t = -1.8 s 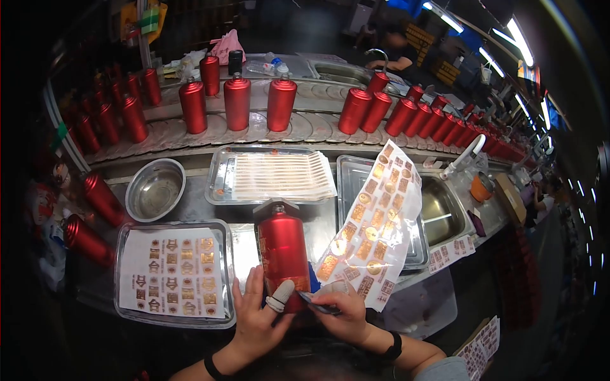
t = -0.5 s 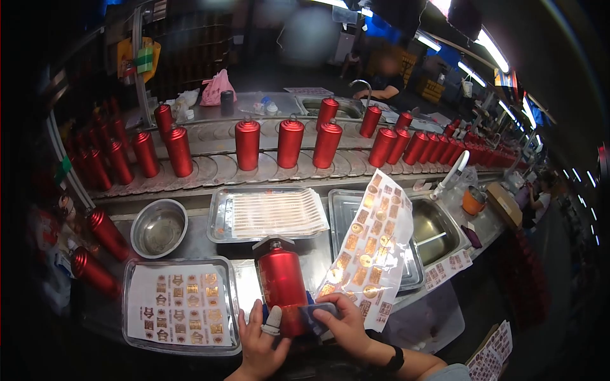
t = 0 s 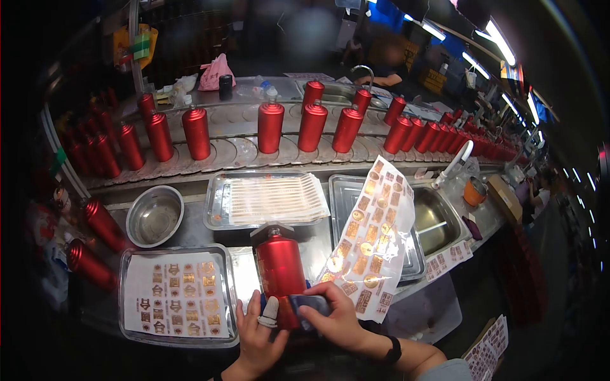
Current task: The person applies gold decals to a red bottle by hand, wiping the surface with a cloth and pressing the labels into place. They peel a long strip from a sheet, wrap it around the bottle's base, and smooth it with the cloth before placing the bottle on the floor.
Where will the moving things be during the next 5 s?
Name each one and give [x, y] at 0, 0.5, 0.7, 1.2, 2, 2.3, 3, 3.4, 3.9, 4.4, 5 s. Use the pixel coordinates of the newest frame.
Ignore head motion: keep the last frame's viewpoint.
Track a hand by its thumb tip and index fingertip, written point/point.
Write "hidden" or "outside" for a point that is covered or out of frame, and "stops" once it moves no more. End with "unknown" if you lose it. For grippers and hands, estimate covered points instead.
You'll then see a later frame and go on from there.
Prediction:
red bottle with gold decals: [281, 276] [282, 276] [284, 277] [297, 281] [368, 332] [382, 339] [388, 318] [323, 289] [278, 269] [278, 267] [279, 273]
small blue scraper card: [310, 308] [326, 301] [328, 300] [336, 303] [443, 354] [434, 370] [437, 369] [432, 335] [308, 303] [324, 290] [306, 323]
left hand: [285, 333]/[273, 301] [284, 332]/[272, 299] [283, 333]/[271, 300] [286, 332]/[273, 298] [348, 363]/[355, 336] [361, 365]/[364, 339] [361, 355]/[360, 322] [310, 339]/[297, 305] [286, 305]/[259, 276] [293, 321]/[286, 292] [290, 324]/[265, 283]
right hand: [303, 307]/[306, 293] [318, 301]/[324, 291] [319, 300]/[325, 290] [331, 302]/[335, 292] [457, 336]/[451, 339] [448, 363]/[447, 364] [449, 361]/[450, 362] [433, 312]/[429, 313] [308, 299]/[312, 283] [324, 292]/[334, 279] [318, 329]/[313, 318]

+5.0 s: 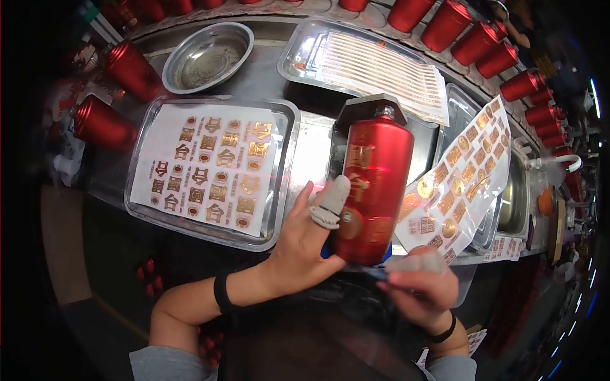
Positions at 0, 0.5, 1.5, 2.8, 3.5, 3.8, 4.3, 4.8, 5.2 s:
red bottle with gold decals: [374, 189] [375, 186] [385, 192] [394, 217] [394, 217] [394, 217] [394, 217] [382, 208] [380, 206]
small blue scraper card: [374, 273] [395, 260] [458, 154] [478, 288] hidden hidden hidden hidden hidden
long thin gold decal strip: hidden hidden hidden [462, 231] [406, 279] [390, 291] [371, 257] stops
left hand: [346, 255]/[343, 191] [343, 244]/[361, 193] [361, 265]/[373, 187] [436, 225]/[461, 162] [383, 315]/[391, 300] [367, 296]/[389, 255] [338, 251]/[339, 210] [349, 257]/[325, 189] [343, 252]/[326, 188]
right hand: [381, 284]/[390, 277] [389, 270]/[404, 263] [461, 122]/[454, 130] [489, 234]/[487, 234] [388, 310]/[380, 299] [412, 294]/[413, 294] [398, 260]/[403, 263] [408, 265]/[413, 271] [407, 260]/[410, 266]

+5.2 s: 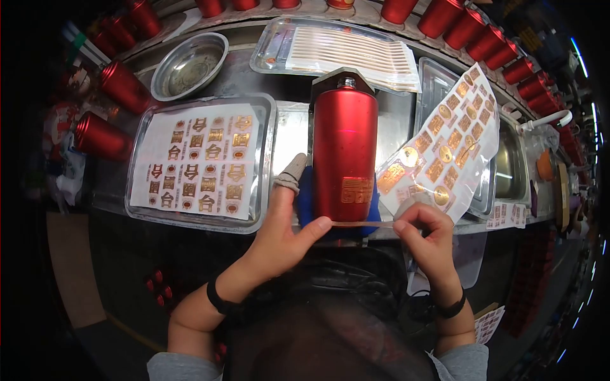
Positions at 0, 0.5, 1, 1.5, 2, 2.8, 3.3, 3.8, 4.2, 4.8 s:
long thin gold decal strip: [361, 224] [365, 224] [364, 223] [370, 221] [356, 225] [366, 222] [356, 224] [346, 226] [353, 225] [361, 224]
left hand: [326, 221]/[301, 161] [332, 222]/[305, 158] [326, 239]/[330, 224] [343, 237]/[344, 236] [326, 227]/[328, 222] [341, 229]/[347, 228] [346, 228]/[347, 227] [321, 227]/[320, 221] [342, 230]/[344, 227] [346, 232]/[346, 230]
right hand: [396, 225]/[401, 230] [395, 225]/[401, 231] [390, 222]/[395, 226] [384, 219]/[389, 223] [381, 228]/[386, 228] [373, 221]/[379, 224] [369, 222]/[377, 224] [373, 233]/[380, 236] [368, 225]/[375, 228] [368, 226]/[373, 228]

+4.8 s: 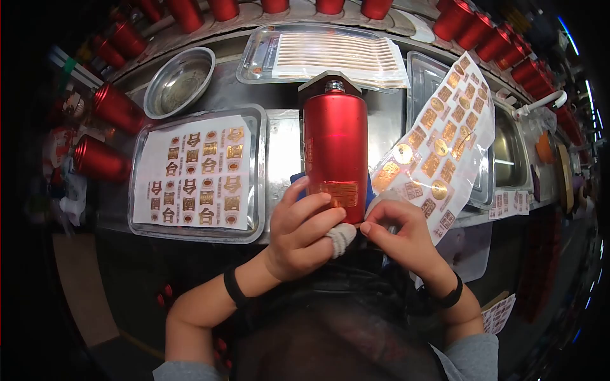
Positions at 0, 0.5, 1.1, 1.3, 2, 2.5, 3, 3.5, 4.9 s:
long thin gold decal strip: [356, 226] [352, 227] [342, 229] [349, 228] [340, 228] [355, 226] [339, 229] stops
left hand: [342, 236]/[341, 234] [334, 235]/[335, 231] [322, 231]/[320, 227] [328, 233]/[333, 230] [323, 231]/[324, 227] [344, 230]/[344, 227] [322, 229]/[321, 226] [323, 230]/[325, 228] [321, 231]/[327, 231]
right hand: [364, 227]/[370, 229] [365, 227]/[371, 229] [363, 235]/[368, 236] [363, 228]/[368, 229] [359, 232]/[363, 230] [361, 229]/[364, 228] [351, 228]/[364, 219] [347, 239]/[360, 227] [348, 228]/[367, 215]

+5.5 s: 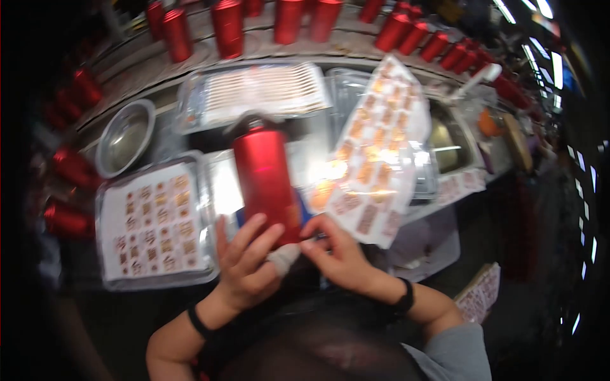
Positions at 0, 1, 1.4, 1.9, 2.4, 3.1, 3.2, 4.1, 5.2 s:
left hand: [280, 258]/[282, 258] [283, 245]/[290, 219] [281, 247]/[274, 213] [277, 248]/[277, 209] [282, 247]/[279, 205] [285, 249]/[279, 211] [282, 248]/[279, 210] [289, 243]/[282, 205] [286, 248]/[277, 209]
right hand: [303, 245]/[304, 236] [320, 252]/[315, 242] [286, 277]/[286, 270] [320, 258]/[318, 247] [351, 242]/[350, 232] [399, 182]/[398, 177] [393, 189]/[394, 183] [397, 217]/[403, 223] [431, 158]/[436, 154]

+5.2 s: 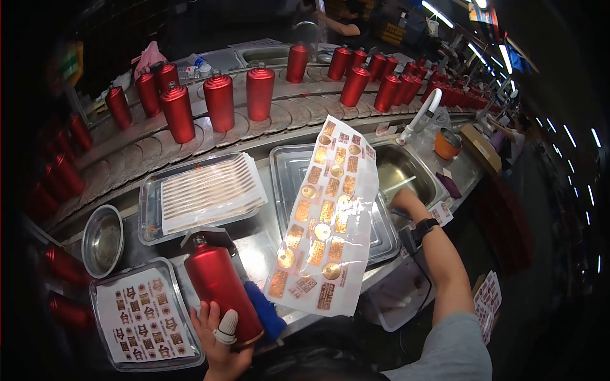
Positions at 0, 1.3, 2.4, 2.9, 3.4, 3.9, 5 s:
long thin gold decal strip: [250, 341] [237, 344] [234, 344] stops
left hand: [252, 336]/[231, 312] [253, 343]/[190, 295] [208, 297]/[185, 269] unknown
right hand: [389, 208]/[394, 201] [211, 303]/[218, 297] [214, 287]/[229, 268] [213, 293]/[229, 265] [219, 284]/[228, 263] [218, 288]/[228, 265] [216, 288]/[227, 263]

